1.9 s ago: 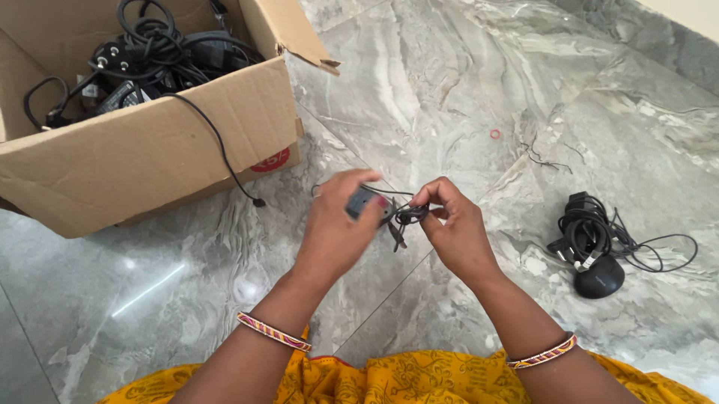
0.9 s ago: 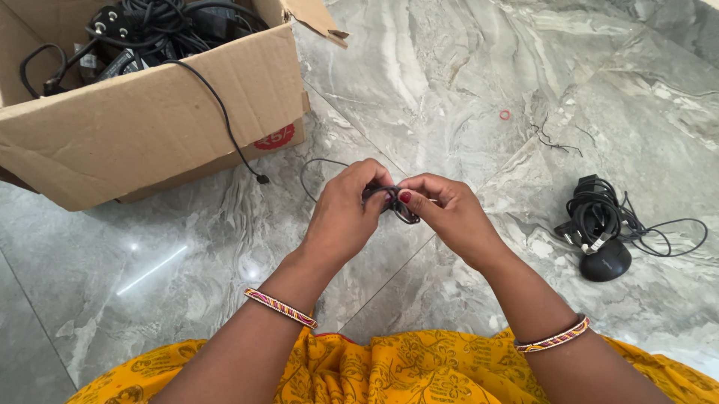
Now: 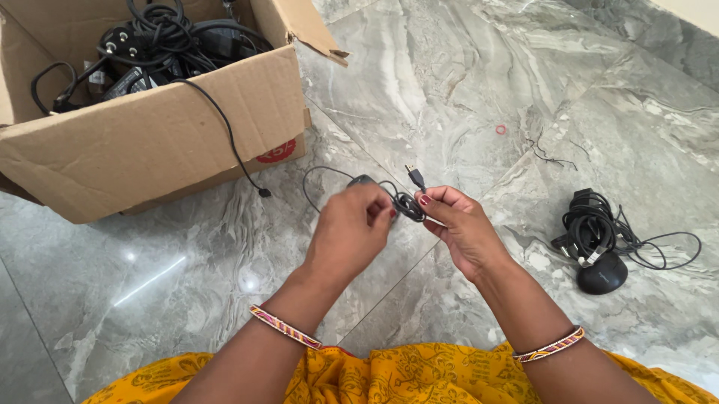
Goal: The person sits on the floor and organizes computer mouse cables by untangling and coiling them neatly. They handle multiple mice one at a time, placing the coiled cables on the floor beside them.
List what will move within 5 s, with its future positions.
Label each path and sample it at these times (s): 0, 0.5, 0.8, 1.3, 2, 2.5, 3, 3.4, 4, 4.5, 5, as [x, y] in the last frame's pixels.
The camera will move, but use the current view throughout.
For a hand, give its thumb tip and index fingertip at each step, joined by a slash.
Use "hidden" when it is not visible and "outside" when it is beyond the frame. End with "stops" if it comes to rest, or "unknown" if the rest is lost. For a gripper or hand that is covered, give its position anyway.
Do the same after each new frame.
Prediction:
dark gray wired mouse with cable: [372, 191] [374, 193] [372, 188] [373, 189] [373, 190] [372, 191] [376, 193] [390, 204] [388, 210] [382, 199] [373, 190]
left hand: [386, 214]/[386, 209] [382, 214]/[384, 211] [377, 202]/[395, 198] [388, 228]/[406, 206] [386, 218]/[384, 213] [389, 211]/[387, 205] [383, 201]/[381, 204] [399, 215]/[397, 196] [390, 192]/[392, 187] [383, 195]/[383, 190] [390, 216]/[384, 210]
right hand: [425, 199]/[424, 199] [423, 202]/[426, 194] [419, 203]/[427, 194] [405, 215]/[408, 200] [405, 211]/[403, 202] [412, 211]/[404, 208] [412, 210]/[411, 203] [420, 202]/[418, 196] [422, 205]/[419, 196] [438, 204]/[430, 192] [431, 200]/[423, 191]

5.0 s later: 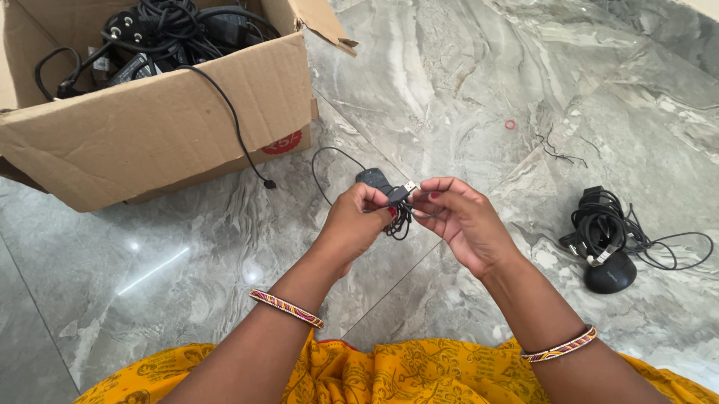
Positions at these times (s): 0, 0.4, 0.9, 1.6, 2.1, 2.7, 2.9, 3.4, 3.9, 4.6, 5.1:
left hand: [393, 212]/[387, 206] [382, 201]/[375, 191] [376, 193]/[369, 187] [399, 199]/[392, 206] [386, 209]/[375, 198] [397, 211]/[383, 208] [416, 224]/[383, 216] [384, 214]/[375, 198] [385, 211]/[375, 192] [388, 206]/[376, 201] [387, 209]/[376, 201]
right hand: [435, 196]/[427, 187] [412, 219]/[411, 198] [413, 210]/[411, 198] [418, 197]/[418, 198] [420, 193]/[419, 195] [418, 195]/[417, 198] [416, 199]/[416, 200] [417, 195]/[417, 198] [418, 200]/[416, 204] [412, 203]/[415, 187] [423, 212]/[418, 191]

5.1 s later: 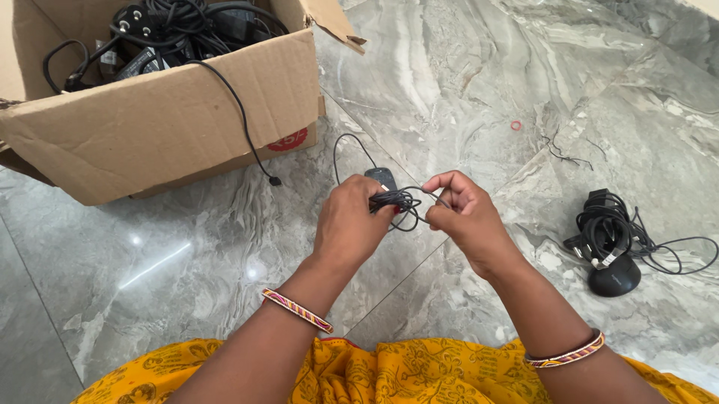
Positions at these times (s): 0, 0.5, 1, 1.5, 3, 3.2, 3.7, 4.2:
left hand: [393, 209]/[382, 201] [384, 208]/[388, 191] [387, 216]/[377, 204] [388, 217]/[374, 207] [361, 196]/[365, 187] [355, 206]/[364, 196] [367, 223]/[369, 229] [368, 219]/[364, 218]
right hand: [428, 213]/[424, 191] [439, 203]/[435, 189] [438, 193]/[432, 176] [411, 216]/[409, 183] [469, 182]/[468, 178] [469, 192]/[465, 185] [469, 200]/[462, 183] [452, 215]/[433, 191]

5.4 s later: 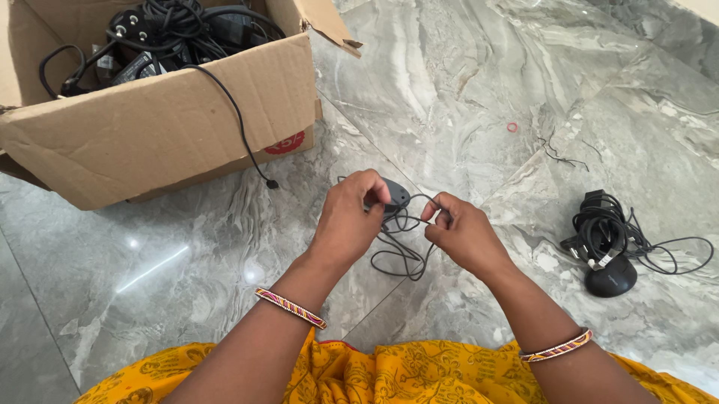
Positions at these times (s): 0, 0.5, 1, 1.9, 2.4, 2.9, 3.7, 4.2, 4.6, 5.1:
dark gray wired mouse with cable: [390, 195] [392, 196] [374, 190] [378, 194] [379, 192] [380, 191] [381, 193] [379, 192] [383, 189] [380, 193]
left hand: [378, 206]/[381, 199] [389, 206]/[390, 203] [403, 212]/[403, 200] [329, 148]/[336, 166] [350, 165]/[355, 188] [393, 219]/[389, 221] [370, 205]/[370, 205] [360, 174]/[349, 185] [389, 194]/[370, 205] [359, 160]/[353, 176]
right hand: [429, 233]/[426, 222] [399, 227]/[400, 218] [428, 197]/[415, 208] [445, 221]/[437, 223] [436, 212]/[442, 215] [428, 215]/[433, 215] [416, 218]/[416, 212] [459, 213]/[450, 204] [412, 231]/[405, 222] [410, 241]/[413, 241]

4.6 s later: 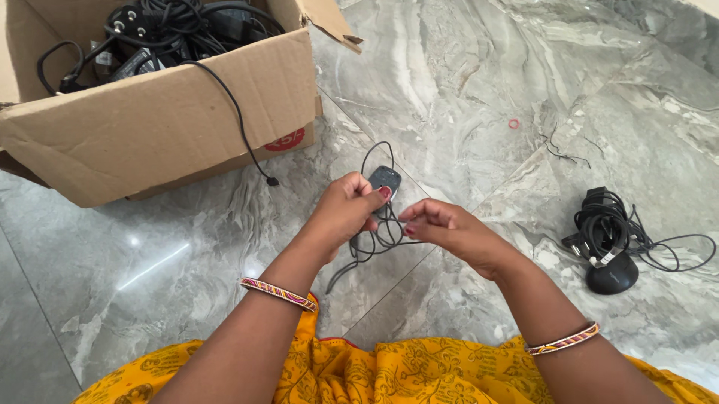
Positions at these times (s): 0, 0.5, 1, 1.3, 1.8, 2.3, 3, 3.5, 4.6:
left hand: [389, 190]/[370, 202] [359, 156]/[353, 172] [369, 190]/[366, 174] [395, 205]/[389, 200] [310, 157]/[317, 162] [333, 171]/[341, 170] [337, 170]/[345, 173] [322, 163]/[332, 163] [390, 210]/[390, 205]
right hand: [412, 227]/[405, 218] [410, 237]/[413, 237] [431, 205]/[428, 197] [419, 207]/[410, 186] [482, 200]/[479, 189] [473, 199]/[465, 176] [393, 267]/[374, 232] [432, 215]/[430, 210] [424, 200]/[425, 190]

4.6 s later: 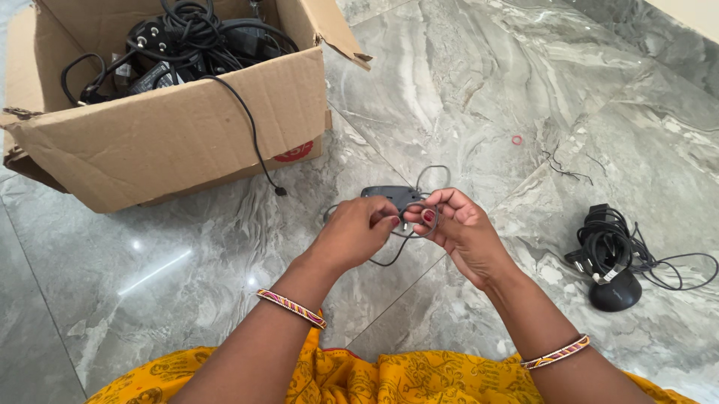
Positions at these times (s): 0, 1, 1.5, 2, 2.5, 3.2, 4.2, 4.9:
dark gray wired mouse with cable: [390, 200] [379, 202] [384, 208] [387, 215] [412, 260] [372, 287] [437, 235] [399, 209]
left hand: [394, 222]/[394, 216] [355, 261]/[341, 251] [366, 230]/[354, 228] [360, 185]/[358, 184] [569, 194]/[547, 142] [477, 220]/[466, 221] [477, 204]/[475, 201] [463, 241]/[462, 235]
right hand: [428, 212]/[429, 202] [473, 230]/[465, 229] [420, 243]/[418, 235] [471, 202]/[458, 189] [564, 181]/[542, 134] [529, 248]/[539, 230] [504, 211]/[487, 229] [532, 204]/[521, 195]

